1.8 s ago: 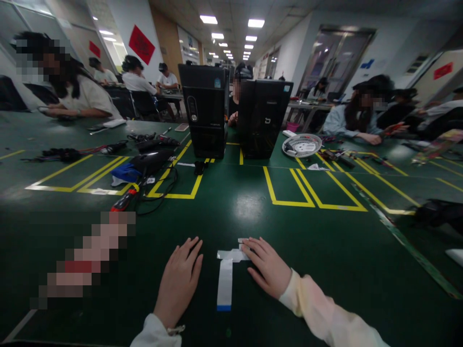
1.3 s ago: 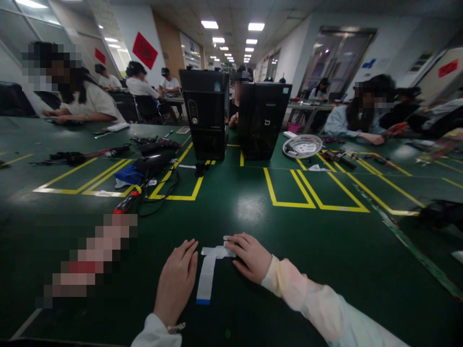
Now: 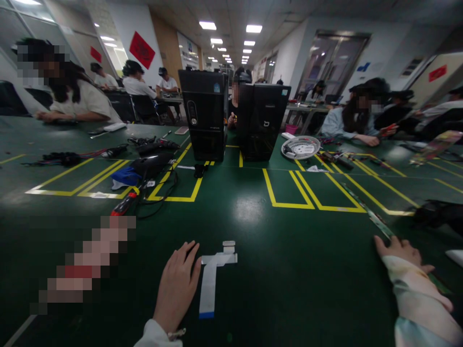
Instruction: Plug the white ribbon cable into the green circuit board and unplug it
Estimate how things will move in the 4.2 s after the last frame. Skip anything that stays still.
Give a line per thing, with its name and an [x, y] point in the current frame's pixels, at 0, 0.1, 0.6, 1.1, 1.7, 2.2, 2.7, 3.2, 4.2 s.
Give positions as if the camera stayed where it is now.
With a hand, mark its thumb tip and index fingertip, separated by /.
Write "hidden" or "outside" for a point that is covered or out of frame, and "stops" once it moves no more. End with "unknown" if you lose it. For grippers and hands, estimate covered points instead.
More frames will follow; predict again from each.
long green circuit board: [387, 234] [384, 232] [377, 232] [373, 230] [355, 219] [345, 216] [326, 210] [287, 211] [225, 218]
right hand: [380, 233]/[389, 235] [376, 233]/[386, 235] [370, 239]/[386, 237] [368, 241]/[382, 246] [372, 234]/[384, 234] [374, 233]/[386, 233] [366, 234]/[367, 224] [331, 234]/[328, 220] [277, 241]/[271, 225]

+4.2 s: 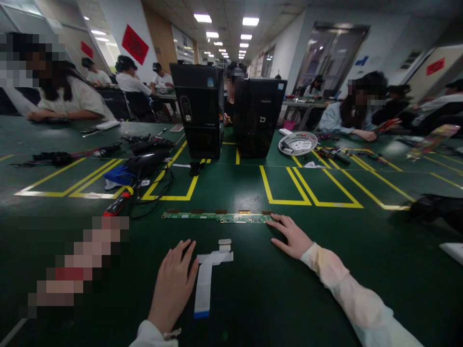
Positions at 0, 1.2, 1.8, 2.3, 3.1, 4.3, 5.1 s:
white ribbon cable: [205, 274] [205, 274] [214, 252] [223, 245] stops
left hand: [197, 261]/[193, 243] [198, 262]/[195, 244] [237, 273]/[238, 250] [250, 263]/[246, 240] [255, 263]/[246, 238] stops
right hand: [273, 238]/[267, 222] [256, 246]/[249, 225] stops

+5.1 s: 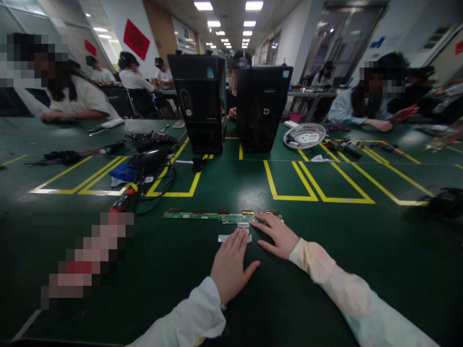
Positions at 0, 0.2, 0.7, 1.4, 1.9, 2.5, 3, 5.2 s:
white ribbon cable: [225, 239] [225, 239] [224, 238] [227, 253] [228, 252] [244, 254] [292, 252] hidden
long green circuit board: [222, 217] [223, 217] [222, 217] [222, 217] [222, 217] [239, 221] [299, 232] hidden
left hand: [258, 261]/[249, 234] [258, 263]/[248, 234] [253, 254]/[249, 232] [201, 263]/[200, 242] [191, 265]/[188, 245] [195, 257]/[193, 239] stops
right hand: [259, 243]/[251, 223] [259, 242]/[251, 223] [259, 242]/[252, 223] [260, 241]/[252, 222] [252, 253]/[241, 231] [269, 259]/[259, 235] [320, 276]/[314, 248] unknown

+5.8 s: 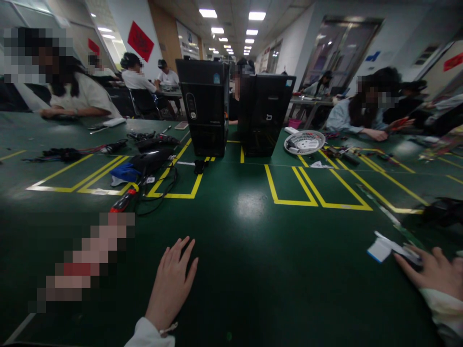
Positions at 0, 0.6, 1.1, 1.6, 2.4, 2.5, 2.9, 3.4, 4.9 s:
white ribbon cable: [370, 244] [353, 249] [264, 255] [217, 272] [215, 279] stops

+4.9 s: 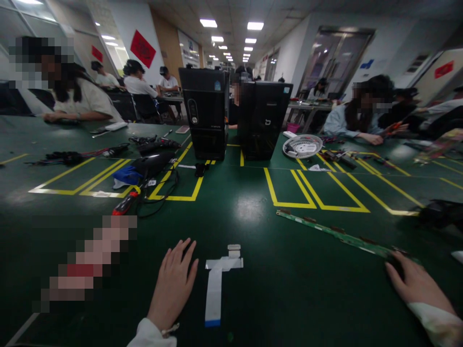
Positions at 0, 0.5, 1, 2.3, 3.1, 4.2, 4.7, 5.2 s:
white ribbon cable: [216, 280] [216, 280] [216, 280] [216, 280] [216, 280] [226, 256] stops
long green circuit board: hidden [300, 224] [255, 218] [227, 223] [227, 231] stops
left hand: [197, 262]/[194, 243] [197, 262]/[195, 243] [197, 261]/[195, 243] [197, 261]/[195, 243] [211, 269]/[214, 248] [252, 268]/[255, 250] stops

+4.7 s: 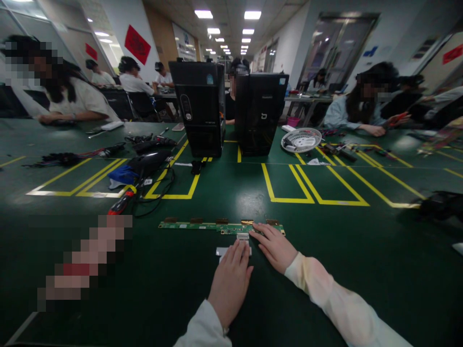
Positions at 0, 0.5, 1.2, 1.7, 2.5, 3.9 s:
white ribbon cable: [223, 253] [223, 252] [221, 250] [232, 259] [226, 266] [270, 262]
long green circuit board: [222, 227] [221, 227] [222, 228] [222, 227] [222, 227] [275, 228]
left hand: [249, 266]/[250, 247] [248, 264]/[250, 246] [244, 262]/[250, 245] [243, 260]/[251, 246] [196, 270]/[199, 246] [198, 262]/[202, 242]
right hand: [261, 245]/[249, 233] [261, 245]/[249, 234] [262, 246]/[249, 234] [262, 246]/[250, 234] [264, 245]/[250, 233] [294, 280]/[285, 247]

